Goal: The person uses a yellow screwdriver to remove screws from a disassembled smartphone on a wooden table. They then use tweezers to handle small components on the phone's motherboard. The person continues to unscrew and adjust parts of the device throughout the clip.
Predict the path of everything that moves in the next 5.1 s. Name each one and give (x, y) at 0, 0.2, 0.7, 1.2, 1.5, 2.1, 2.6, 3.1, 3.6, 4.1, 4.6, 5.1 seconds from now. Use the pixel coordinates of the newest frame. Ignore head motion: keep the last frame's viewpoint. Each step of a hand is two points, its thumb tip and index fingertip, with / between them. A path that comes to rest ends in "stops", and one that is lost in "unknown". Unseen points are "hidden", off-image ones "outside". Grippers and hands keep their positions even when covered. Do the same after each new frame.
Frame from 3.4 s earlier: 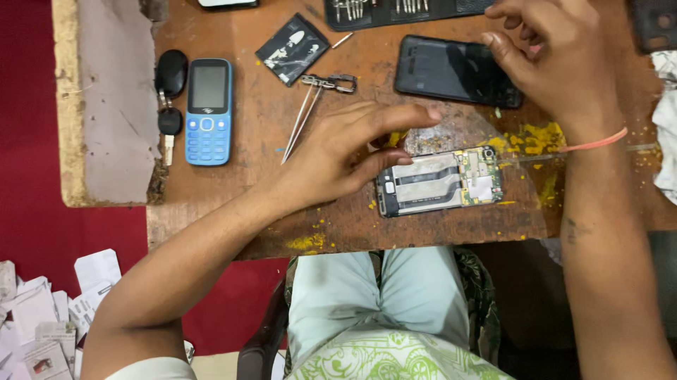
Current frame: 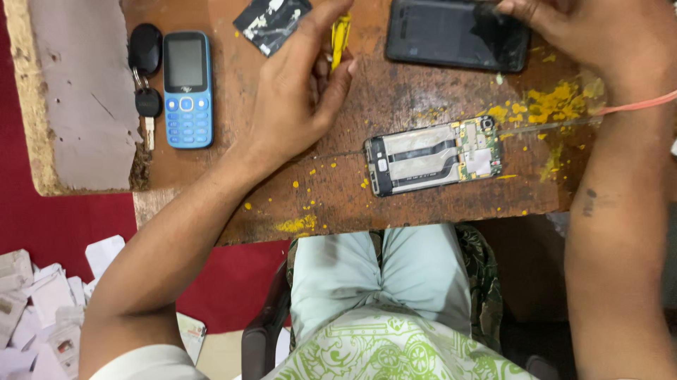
black phone back cover: (457, 35) (453, 27) (456, 24) (440, 26) (440, 23) (439, 22) (434, 12) (434, 12) (455, 20) (439, 28) (414, 23) (421, 39)
yellow screwdriver: (340, 44) (337, 70) hidden hidden hidden (320, 60) stops
left hand: (349, 65)/(341, 8) (350, 80)/(361, 17) (341, 90)/(342, 47) (332, 94)/(335, 78) (339, 95)/(334, 89) (358, 95)/(343, 92) (387, 105)/(378, 75) (381, 88)/(366, 68) (360, 59)/(372, 65) (372, 67)/(375, 67) (390, 87)/(388, 68) (383, 99)/(404, 77)
right hand: (515, 13)/(536, 2) (496, 32)/(514, 13) (482, 47)/(491, 27) (476, 58)/(487, 39) (477, 60)/(483, 43) (475, 52)/(479, 37) (396, 72)/(398, 74) (394, 61)/(392, 75) (482, 8)/outside (481, 1)/outside outside (502, 27)/outside

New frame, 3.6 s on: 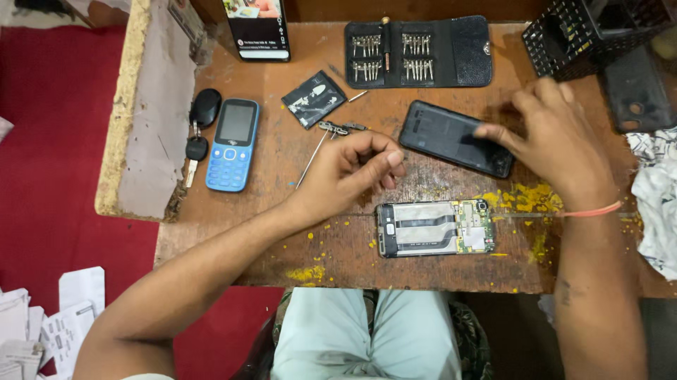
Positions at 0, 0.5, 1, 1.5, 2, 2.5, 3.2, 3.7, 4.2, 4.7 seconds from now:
black phone back cover: (458, 139) (446, 142) (433, 141) (438, 154) (439, 151) (435, 140) (448, 123) (437, 122) stops
metal tweezers: (312, 159) (312, 159) (312, 159) (312, 159) (312, 159) (312, 159) (323, 154) (331, 150) (319, 151) (307, 144)
left hand: (389, 157)/(397, 162) (398, 165)/(399, 164) (410, 181)/(412, 168) (404, 189)/(423, 176) (410, 193)/(414, 186) (399, 195)/(412, 188) (390, 166)/(391, 154) (371, 203)/(339, 188) (325, 162)/(307, 157) (297, 165)/(288, 157)
right hand: (478, 135)/(506, 99) (477, 129)/(490, 122) (481, 127)/(501, 115) (495, 155)/(526, 131) (501, 155)/(537, 127) (500, 135)/(527, 117) (485, 117)/(495, 117) (411, 176)/(403, 160) (405, 184)/(395, 172) (404, 185)/(397, 170)

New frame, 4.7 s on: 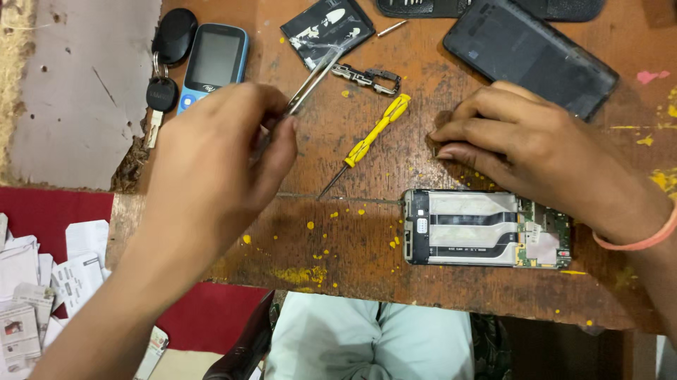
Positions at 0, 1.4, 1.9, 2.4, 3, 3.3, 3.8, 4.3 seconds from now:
yellow screwdriver: (365, 145) (418, 118) (392, 113) stops
metal tweezers: (301, 95) (347, 157) (373, 197) (373, 194) (371, 194) (372, 193) (368, 195) (367, 200)
left hand: (287, 128)/(274, 114) (392, 149)/(400, 123) (401, 206)/(392, 193) (401, 200)/(393, 191) (400, 200)/(391, 193) (401, 199)/(392, 192) (400, 199)/(391, 192) (398, 208)/(388, 198)
right hand: (448, 163)/(441, 139) (459, 187)/(443, 166) (460, 184)/(441, 162) (457, 185)/(440, 163) (458, 184)/(443, 164) (457, 185)/(444, 165) (457, 188)/(448, 168) (456, 191)/(447, 172)

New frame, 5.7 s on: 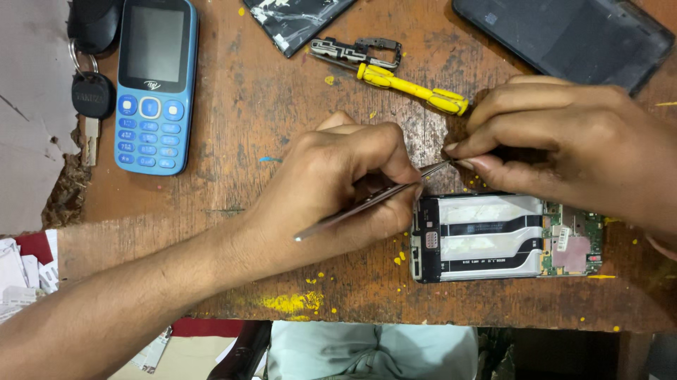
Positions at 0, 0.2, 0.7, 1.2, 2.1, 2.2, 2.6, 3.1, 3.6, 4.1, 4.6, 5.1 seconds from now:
metal tweezers: (372, 199) (371, 197) (362, 189) (370, 196) (371, 206) (371, 211) (370, 215) (367, 222) (369, 217) (368, 212) (365, 211) (361, 197)
left hand: (415, 205)/(397, 195) (413, 199)/(396, 193) (399, 184)/(381, 170) (403, 193)/(389, 174) (403, 205)/(389, 183) (403, 201)/(388, 186) (401, 205)/(389, 188) (395, 205)/(383, 199) (405, 205)/(389, 192) (407, 205)/(390, 193) (405, 203)/(387, 197) (403, 195)/(385, 188)
right hand: (476, 172)/(464, 151) (473, 172)/(468, 152) (470, 178)/(466, 148) (457, 168)/(469, 141) (507, 181)/(462, 152) (511, 181)/(458, 154) (500, 181)/(451, 155) (496, 184)/(452, 161) (469, 177)/(458, 147) stops

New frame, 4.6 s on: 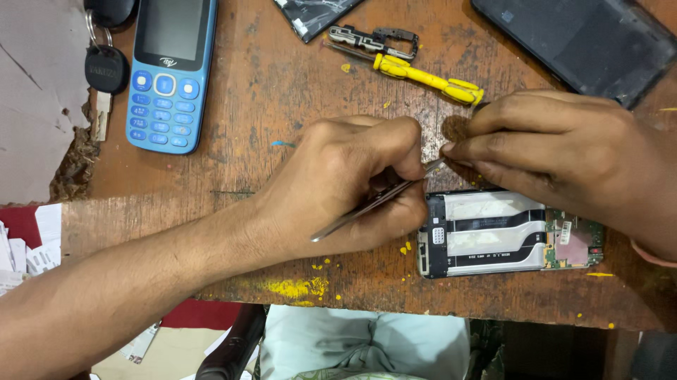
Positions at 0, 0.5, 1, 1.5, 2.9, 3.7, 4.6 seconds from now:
metal tweezers: (378, 199) (374, 185) (381, 187) (380, 180) (372, 192) (418, 243) hidden
disassembled smartphone: (511, 231) (511, 231) (511, 231) (511, 231) (511, 231) (510, 249) (432, 235)
left hand: (417, 193)/(401, 186) (415, 185)/(399, 177) (425, 189)/(405, 179) (422, 192)/(406, 177) (415, 205)/(393, 181) (414, 284)/(431, 254) outside/(296, 372)
right hand: (479, 171)/(469, 143) (477, 173)/(468, 146) (483, 170)/(474, 143) (480, 167)/(471, 142) (469, 173)/(460, 138) (483, 161)/(486, 129) (478, 152)/(475, 117)

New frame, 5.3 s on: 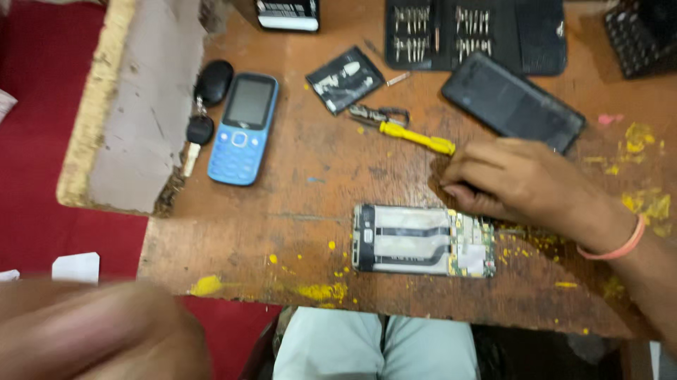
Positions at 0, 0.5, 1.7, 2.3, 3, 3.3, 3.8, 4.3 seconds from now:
metal tweezers: hidden (370, 186) (374, 199) (372, 194) (372, 190) (372, 189) (370, 196) (372, 198)
left hand: (189, 302)/(200, 240) (418, 177)/(413, 175) (410, 204)/(405, 192) (406, 200)/(404, 192) (402, 199)/(400, 187) stops
right hand: (451, 197)/(456, 184) (444, 196)/(443, 180) (438, 197)/(438, 182) (437, 197)/(435, 181) (446, 202)/(443, 188) stops

